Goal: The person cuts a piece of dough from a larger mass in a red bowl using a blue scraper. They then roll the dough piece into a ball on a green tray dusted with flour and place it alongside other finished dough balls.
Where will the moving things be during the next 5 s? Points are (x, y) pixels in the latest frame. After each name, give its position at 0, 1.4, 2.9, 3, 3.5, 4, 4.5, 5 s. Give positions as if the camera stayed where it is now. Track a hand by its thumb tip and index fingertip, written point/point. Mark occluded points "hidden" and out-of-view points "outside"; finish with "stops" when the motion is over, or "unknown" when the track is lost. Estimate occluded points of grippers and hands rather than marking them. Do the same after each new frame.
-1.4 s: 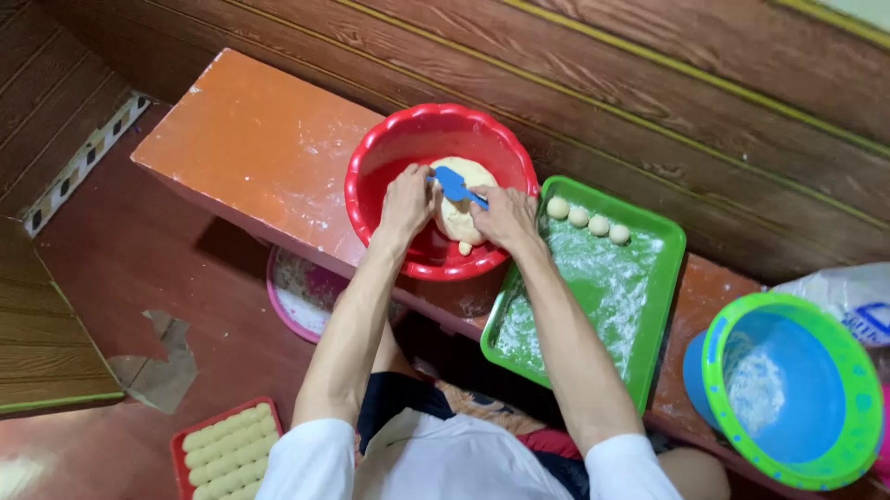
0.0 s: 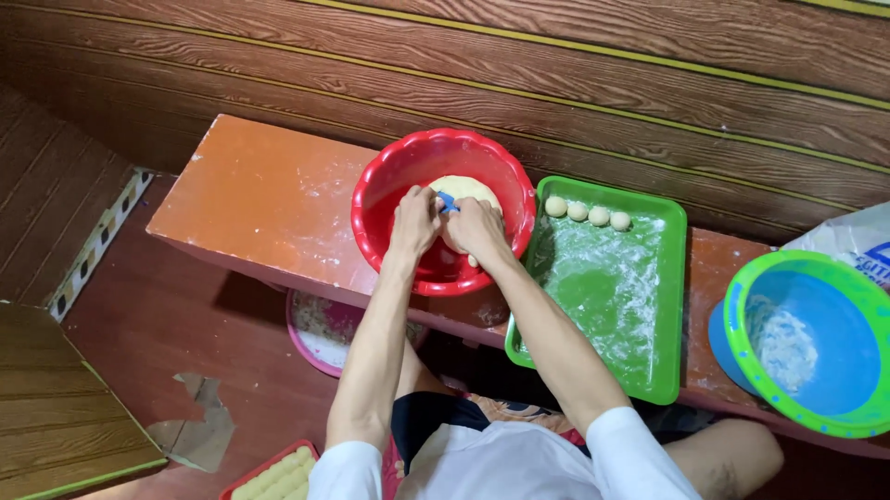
blue scraper: (448, 203) (447, 228) (458, 197) (458, 198) (450, 201) (442, 211) (448, 214) (451, 205)
left hand: (441, 203)/(437, 205) (431, 182)/(423, 183) (415, 224)/(416, 217) (415, 239)/(408, 227) (416, 225)/(418, 221) (418, 203)/(419, 199) (441, 213)/(443, 210) (446, 198)/(448, 192)
right hand: (449, 212)/(454, 208) (456, 233)/(449, 224) (462, 243)/(454, 232) (464, 247)/(459, 235) (476, 232)/(465, 203) (454, 223)/(457, 219) (456, 227)/(457, 219) (462, 216)/(461, 211)

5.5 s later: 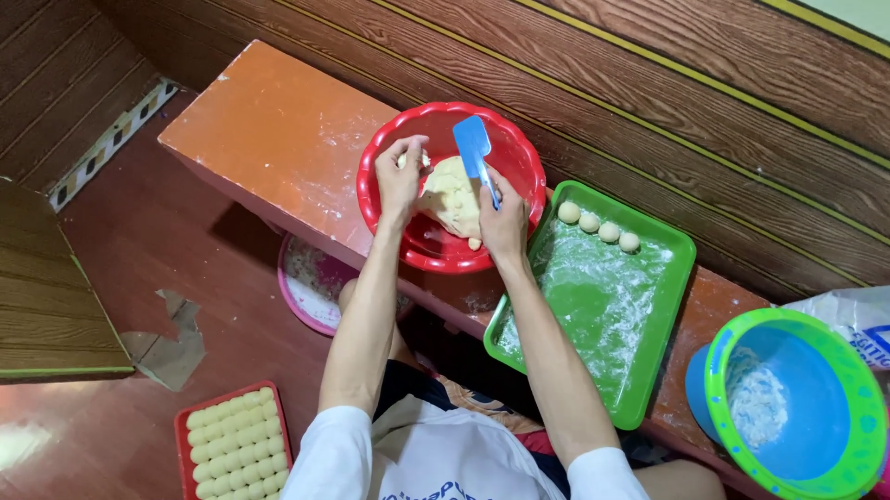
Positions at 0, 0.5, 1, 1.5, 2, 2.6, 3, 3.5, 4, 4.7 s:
blue scraper: (478, 158) (476, 180) (477, 185) stops
small piece of dough: (412, 160) (412, 162) (437, 166) (482, 186) (536, 209) (604, 292) (614, 286) (598, 295) (587, 286) (575, 291)
left hand: (415, 139)/(424, 135) (390, 128)/(422, 135) (447, 166)/(454, 171) (451, 152)/(438, 183) (553, 233)/(525, 177) (559, 300)/(574, 266) (565, 292)/(574, 270) (563, 294)/(575, 279) (568, 303)/(582, 282) (577, 302)/(585, 290)
right hand: (483, 188)/(484, 169) (469, 208)/(475, 185) (483, 203)/(473, 186) (488, 198)/(478, 183) (525, 218)/(534, 181) (599, 290)/(596, 282) (606, 280)/(601, 285) (597, 290)/(592, 270) (580, 303)/(586, 269) (594, 290)/(574, 271)

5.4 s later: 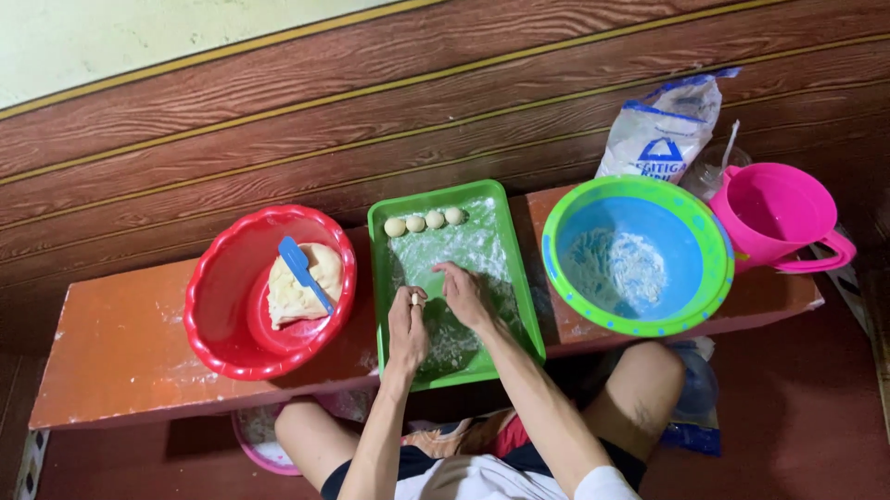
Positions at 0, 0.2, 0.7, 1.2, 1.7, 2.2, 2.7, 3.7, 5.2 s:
small piece of dough: (416, 297) (418, 303) (412, 277) (460, 266) (459, 267) (457, 266) (443, 281) (419, 303) (456, 292)
left hand: (412, 302)/(426, 299) (428, 304)/(423, 301) (411, 267)/(423, 268) (392, 275)/(383, 257) (431, 287)/(435, 275) (450, 292)/(433, 262) (459, 297)/(442, 271) (418, 315)/(429, 304) (471, 308)/(458, 275)
right hand: (452, 277)/(433, 271) (461, 273)/(442, 268) (430, 293)/(429, 258) (457, 266)/(453, 276) (461, 256)/(455, 257) (464, 254)/(449, 246) (441, 276)/(437, 259) (506, 289)/(490, 286) (460, 300)/(467, 304)

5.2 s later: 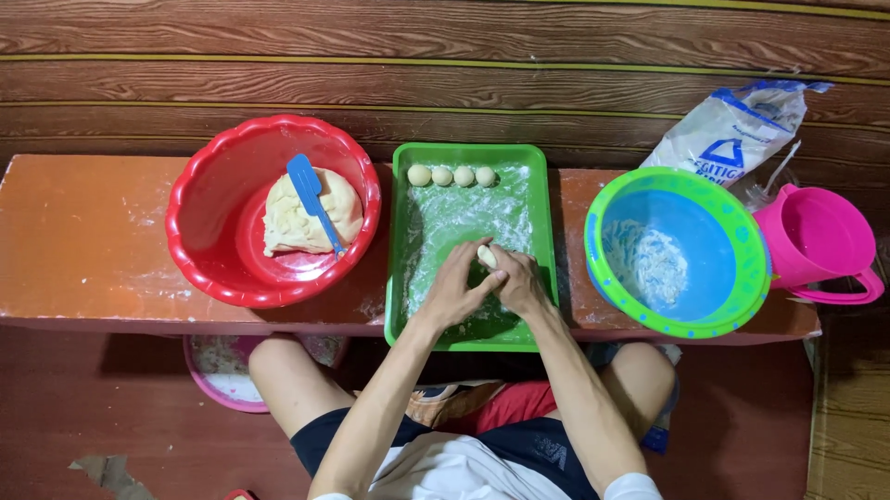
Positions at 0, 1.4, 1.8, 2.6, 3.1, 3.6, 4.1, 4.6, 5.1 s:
small piece of dough: (487, 256) (465, 247) (461, 252) (462, 251) (463, 250) hidden hidden hidden hidden
left hand: (505, 276)/(495, 238) (462, 252)/(474, 240) (454, 259)/(476, 255) (454, 264)/(464, 220) (466, 249)/(470, 260) (463, 243)/(467, 268) (452, 266)/(473, 232) (480, 248)/(467, 269) (443, 228)/(455, 272)
right hand: (487, 265)/(493, 271) (474, 269)/(476, 276) (479, 263)/(480, 268) (483, 256)/(480, 259) (483, 263)/(474, 258) (479, 256)/(475, 257) (475, 257)/(473, 260) (483, 254)/(478, 254) (494, 240)/(488, 226)

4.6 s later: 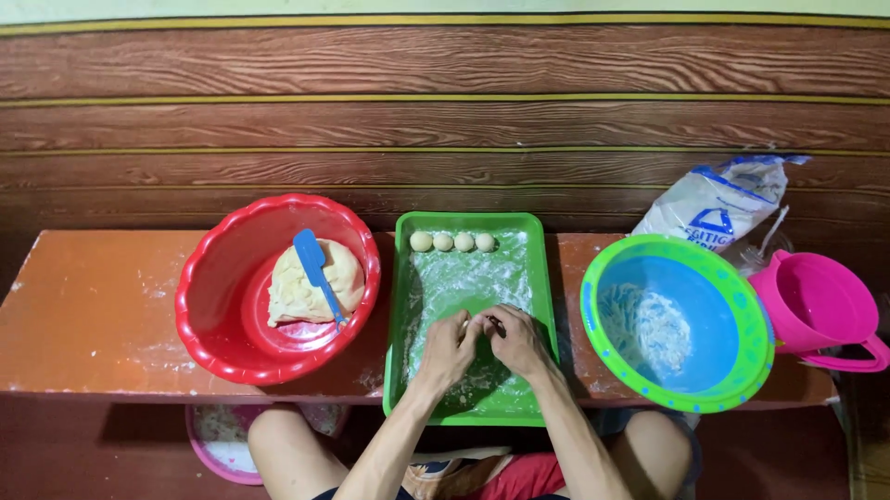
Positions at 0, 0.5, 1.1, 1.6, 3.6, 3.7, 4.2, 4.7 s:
left hand: (481, 319)/(469, 340) (443, 302)/(456, 345) (426, 332)/(450, 279) (419, 403)/(442, 321) (405, 377)/(428, 311) (397, 371)/(415, 306) (417, 377)/(451, 326) (433, 408)/(458, 333)
right hand: (485, 323)/(480, 323) (494, 311)/(488, 297) (448, 381)/(461, 306) (474, 333)/(464, 279) (454, 426)/(457, 340) (453, 428)/(457, 344) (448, 387)/(471, 327) (476, 423)/(474, 330)

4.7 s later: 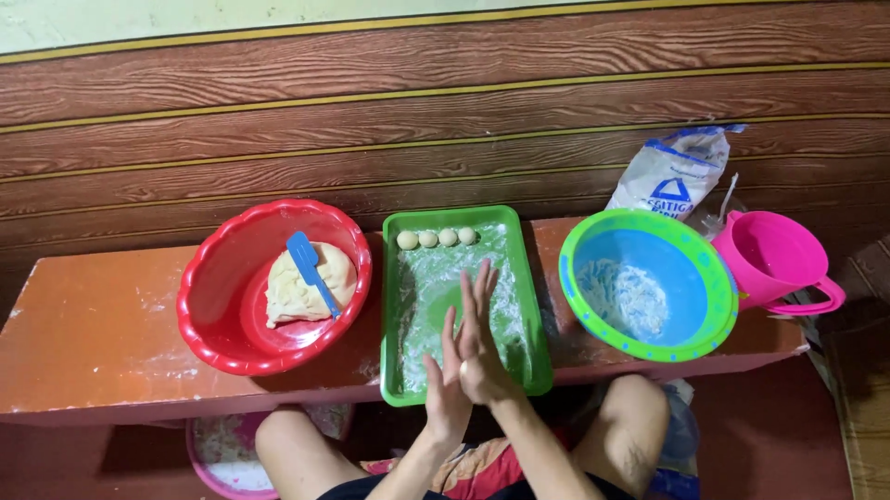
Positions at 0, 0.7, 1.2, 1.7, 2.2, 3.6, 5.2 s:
left hand: (427, 359)/(447, 299) (394, 339)/(422, 288) (405, 343)/(435, 293) (400, 364)/(430, 301) (406, 366)/(431, 306) (391, 361)/(420, 301) (414, 363)/(440, 305)
right hand: (467, 366)/(461, 292) (454, 404)/(449, 320) (443, 399)/(435, 316) (455, 370)/(452, 293) (457, 367)/(455, 293) (436, 413)/(426, 321) (463, 405)/(462, 328)

